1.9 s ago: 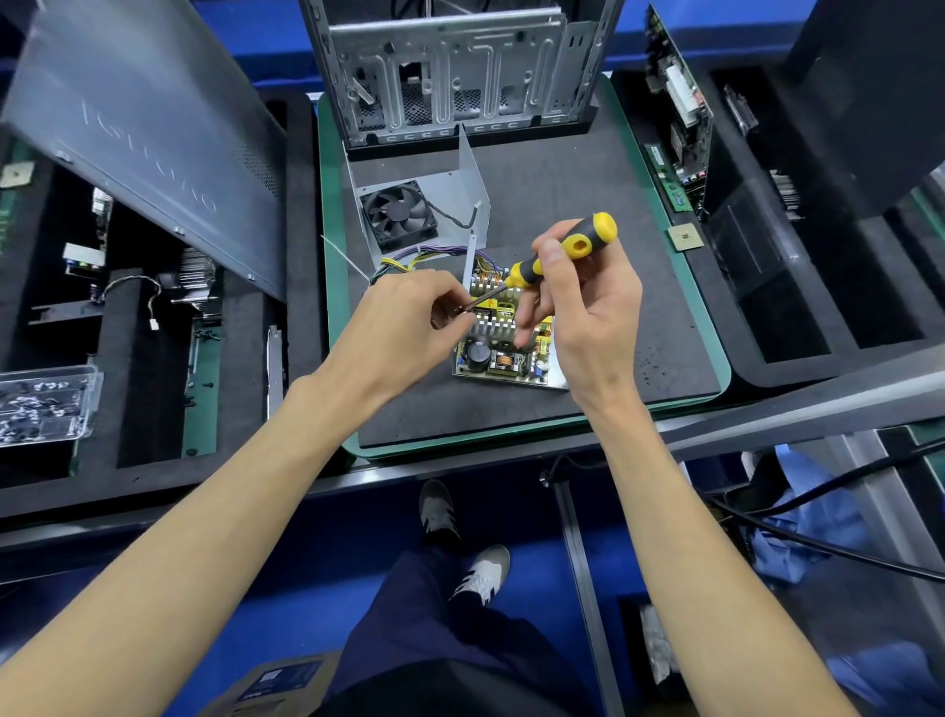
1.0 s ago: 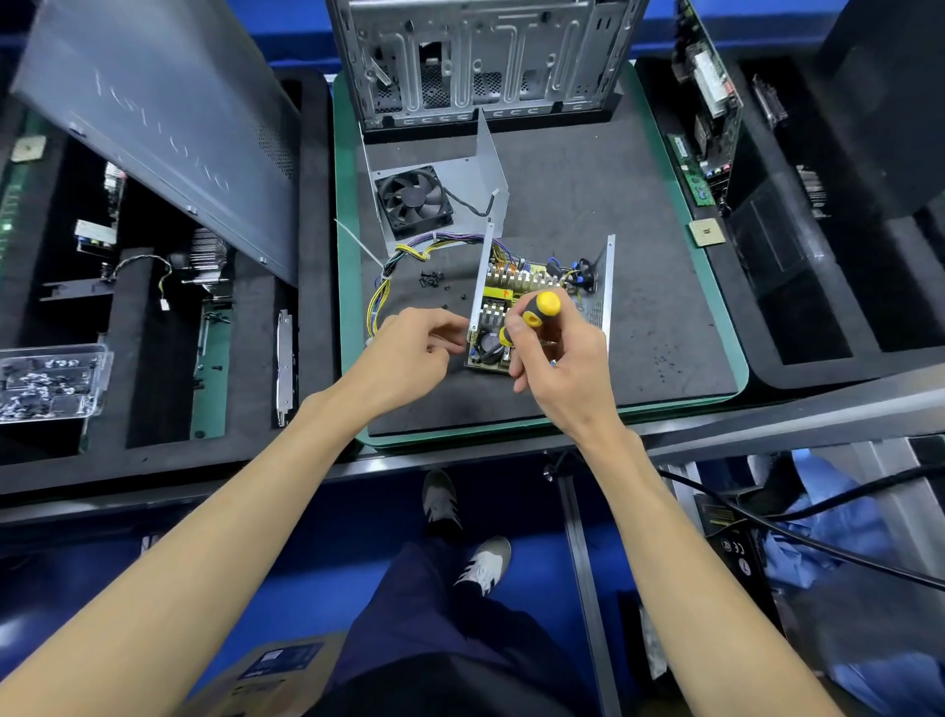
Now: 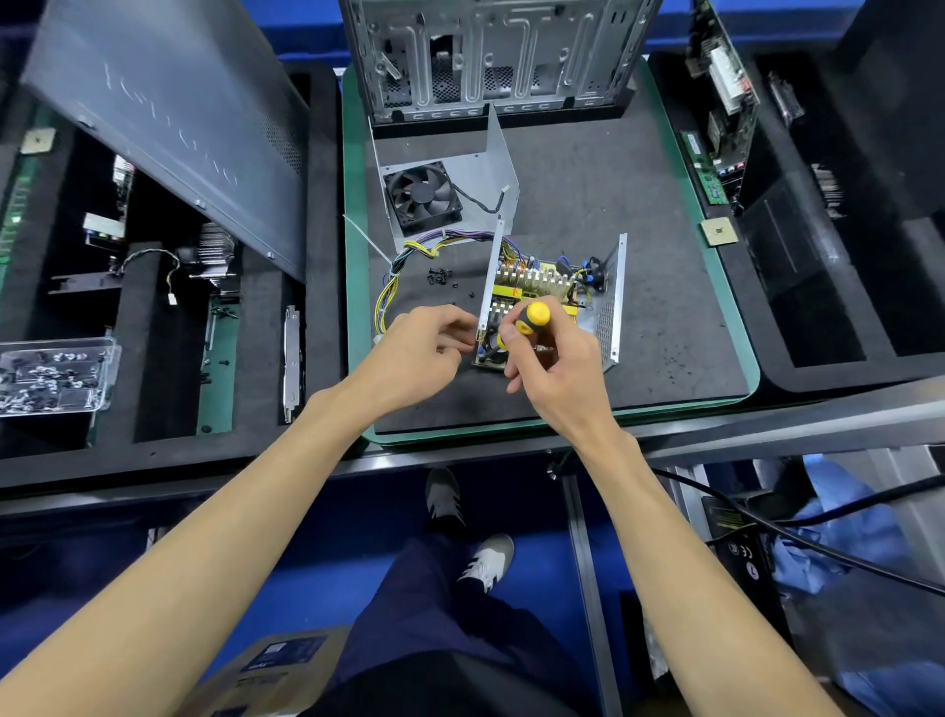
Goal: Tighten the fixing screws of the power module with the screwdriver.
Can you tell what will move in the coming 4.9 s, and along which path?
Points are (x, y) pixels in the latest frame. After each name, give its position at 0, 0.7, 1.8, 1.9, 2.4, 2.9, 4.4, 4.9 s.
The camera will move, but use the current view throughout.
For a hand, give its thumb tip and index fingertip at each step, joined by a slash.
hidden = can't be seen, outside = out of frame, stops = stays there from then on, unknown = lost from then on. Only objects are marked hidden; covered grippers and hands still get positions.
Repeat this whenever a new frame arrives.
yellow and black screwdriver: (527, 324) (504, 322) (475, 323) (477, 323) (476, 324) (474, 324) (655, 228) (624, 190)
left hand: (434, 348)/(473, 324) (467, 252)/(464, 285) (482, 344)/(496, 324) (503, 337)/(480, 307) (498, 330)/(485, 312) (486, 328)/(492, 324) (485, 229)/(500, 233) (441, 298)/(450, 298)
right hand: (505, 320)/(509, 322) (466, 320)/(517, 326) (467, 343)/(477, 335) (468, 344)/(483, 334) (475, 344)/(466, 338) (470, 356)/(482, 334) (662, 227)/(651, 216) (640, 182)/(616, 180)

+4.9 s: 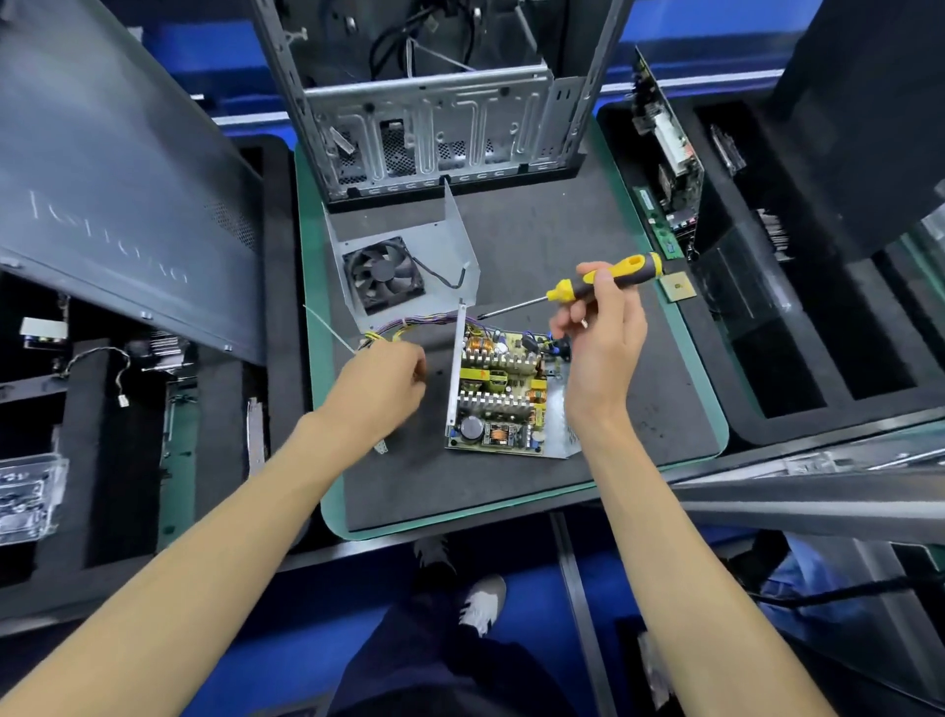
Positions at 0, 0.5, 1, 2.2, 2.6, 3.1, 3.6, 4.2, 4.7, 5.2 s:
yellow and black screwdriver: (582, 285) (592, 283) (622, 263) (699, 299) (703, 338) (714, 349) (639, 322) (651, 335) (648, 337) (616, 326)
small black screw: hidden hidden (524, 265) (581, 302) (586, 333) (594, 341) (584, 340) (571, 339) (567, 343) (561, 340)
left hand: (408, 382)/(418, 380) (433, 358)/(433, 360) (510, 266)/(520, 264) (566, 345)/(544, 310) (567, 344)/(583, 313) (565, 338)/(564, 334) (563, 329)/(533, 339) (563, 338)/(562, 320) (552, 331)/(553, 333) (548, 333)/(541, 343)
right hand: (596, 277)/(572, 276) (606, 272)/(583, 273) (645, 254)/(617, 251) (722, 291)/(699, 284) (724, 333)/(701, 323) (738, 344)/(715, 334) (643, 312)/(633, 308) (663, 324)/(652, 316) (657, 325)/(649, 318) (610, 317)/(606, 316)

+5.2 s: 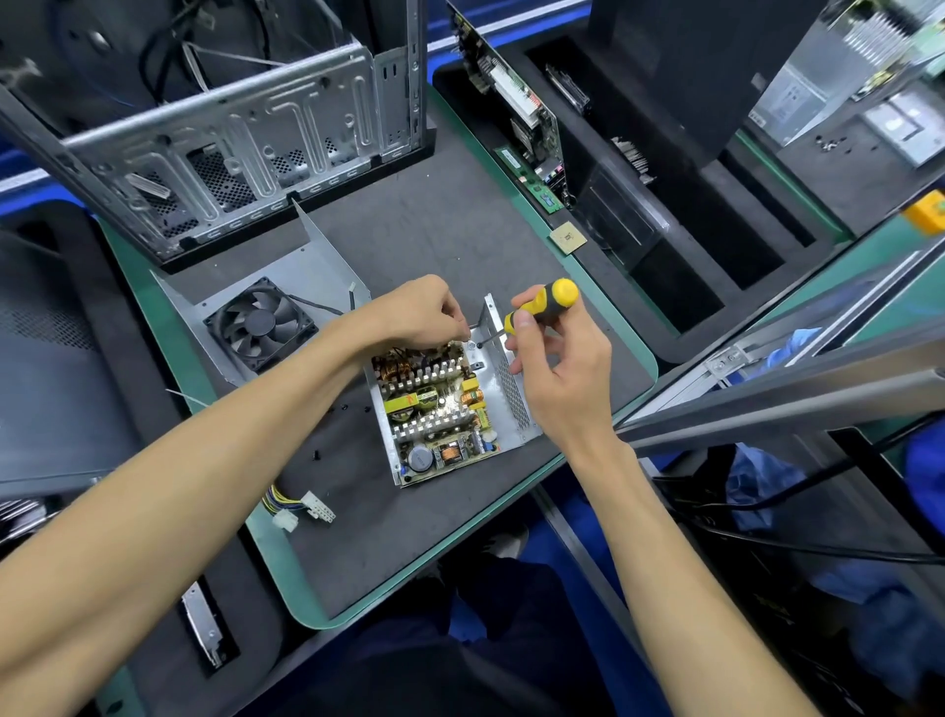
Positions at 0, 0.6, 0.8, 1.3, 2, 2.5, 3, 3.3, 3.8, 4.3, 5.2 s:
yellow and black screwdriver: (530, 312) (523, 312) (523, 310) (519, 312) (507, 309) (501, 315) (498, 307) (492, 312) (503, 320) (495, 322) (494, 301)
small black screw: (480, 344) (474, 347) (476, 347) (475, 348) (473, 351) (474, 353) (474, 364) hidden hidden hidden hidden
left hand: (464, 329)/(460, 342) (469, 333)/(460, 347) (468, 332)/(451, 344) (469, 334)/(452, 347) (471, 337)/(454, 339) (467, 335)/(453, 340) (474, 348)/(460, 356) (472, 352)/(474, 354) (469, 346)/(471, 349) (539, 302)/(485, 299) (512, 319)/(511, 302)
right hand: (521, 305)/(517, 305) (513, 310)/(511, 310) (512, 309)/(510, 309) (508, 311)/(506, 309) (497, 309)/(496, 313) (488, 321)/(492, 322) (487, 313)/(498, 319) (479, 318)/(492, 321) (469, 328)/(517, 330) (467, 325)/(484, 331) (475, 329)/(486, 317)

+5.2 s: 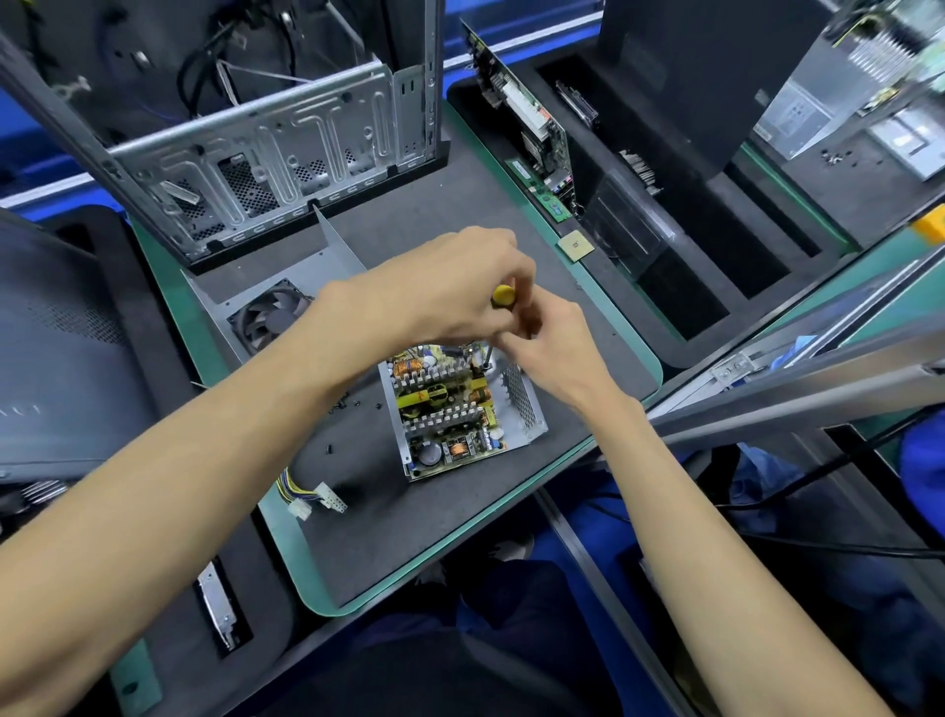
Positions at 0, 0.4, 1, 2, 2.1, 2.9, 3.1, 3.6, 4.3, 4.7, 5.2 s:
yellow and black screwdriver: (502, 302) (504, 304) (507, 298) (507, 296) (511, 302) (508, 303) (510, 302) (510, 306) (522, 313) (579, 284) (546, 333)
left hand: (520, 318)/(519, 302) (529, 320)/(525, 305) (522, 310)/(522, 296) (525, 298)/(491, 271) (526, 316)/(531, 304) (527, 314)/(515, 305) (534, 312)/(516, 288) (560, 332)/(559, 295) (538, 275)/(556, 258) (485, 328)/(472, 315) (482, 349)/(471, 330)
right hand: (484, 328)/(495, 317) (485, 334)/(498, 329) (492, 334)/(501, 335) (493, 331)/(495, 339) (492, 334)/(506, 349) (486, 337)/(506, 348) (492, 339)/(494, 349) (497, 342)/(505, 352) (490, 329)/(499, 345) (558, 259)/(543, 319) (497, 359)/(523, 345)

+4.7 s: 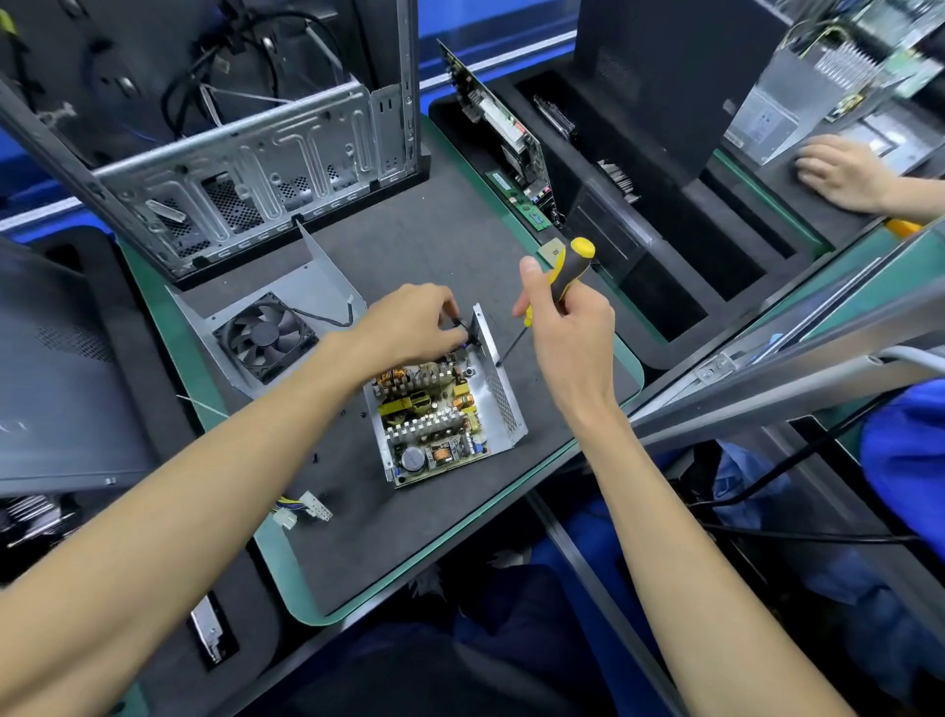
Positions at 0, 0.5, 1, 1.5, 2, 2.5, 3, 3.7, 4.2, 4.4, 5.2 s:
yellow and black screwdriver: (551, 288) (525, 338) (527, 346) (540, 351) (506, 324) (505, 316) (505, 318) (520, 320) (497, 322) (470, 327) hidden
open power supply module with circuit board: (439, 402) (440, 401) (438, 401) (447, 404) (433, 393) (433, 392) (433, 391) (434, 391) (417, 399) (391, 402) (401, 336)
left hand: (466, 334)/(453, 323) (464, 355)/(453, 337) (481, 346)/(466, 335) (487, 365)/(484, 344) (457, 339)/(449, 319) (459, 341)/(451, 336) (460, 341)/(451, 329) (505, 337)/(468, 341) (445, 334)/(438, 336) (411, 338)/(406, 351) (328, 225)/(381, 225)
right hand: (529, 265)/(518, 323) (478, 364)/(504, 350) (484, 351)/(510, 365) (501, 347)/(501, 358) (470, 326)/(494, 340) (471, 328)/(498, 331) (469, 329)/(487, 334) (501, 321)/(501, 326) (475, 315)/(477, 325) (442, 317)/(428, 343) (429, 364)/(437, 399)

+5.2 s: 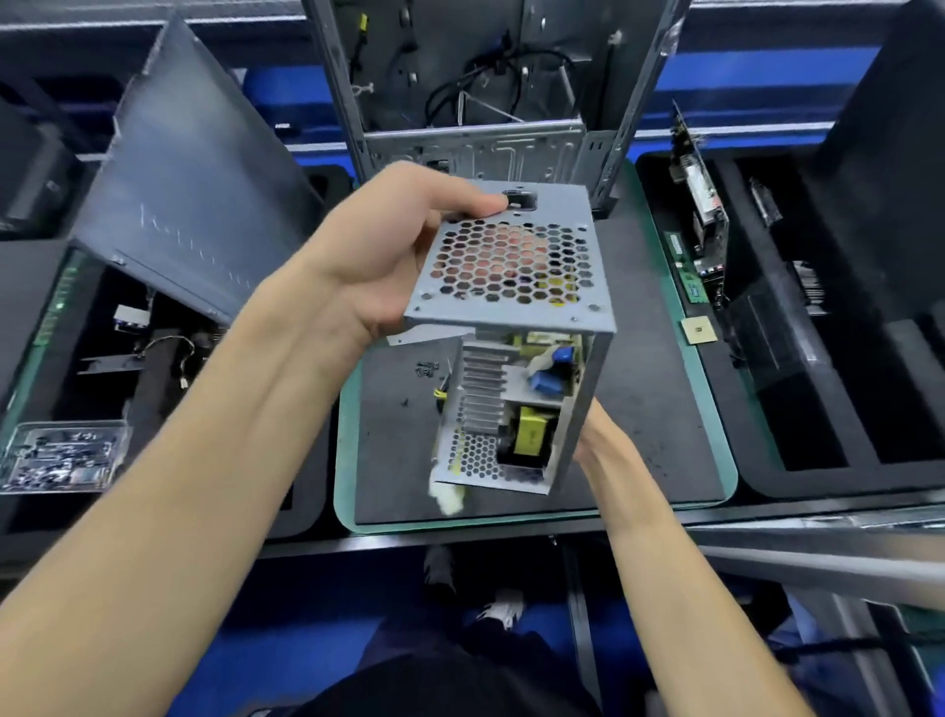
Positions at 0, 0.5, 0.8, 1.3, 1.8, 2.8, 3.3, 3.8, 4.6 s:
yellow and black screwdriver: hidden hidden (659, 331) (687, 284) (679, 272) (579, 262) (587, 261) (608, 258) (609, 254)
open power supply module with circuit board: (509, 328) (569, 361) (554, 381) (564, 381) (562, 383) (550, 384) stops
small black screw: hidden hidden hidden hidden hidden hidden (479, 305) (503, 274) (507, 268)
left hand: (495, 225)/(531, 239) (565, 291)/(587, 300) (560, 340)/(579, 330) (571, 340)/(587, 334) (566, 340)/(577, 337) (444, 386)/(449, 380) (468, 313)/(472, 312) (486, 286)/(500, 271) (493, 275)/(502, 271)
right hand: (526, 370)/(516, 396) (604, 372)/(581, 385) (632, 316)/(614, 328) (676, 261)/(650, 270) (714, 249)/(647, 260) (574, 243)/(555, 264) (585, 243)/(563, 262) (608, 236)/(583, 252) (606, 236)/(585, 248)

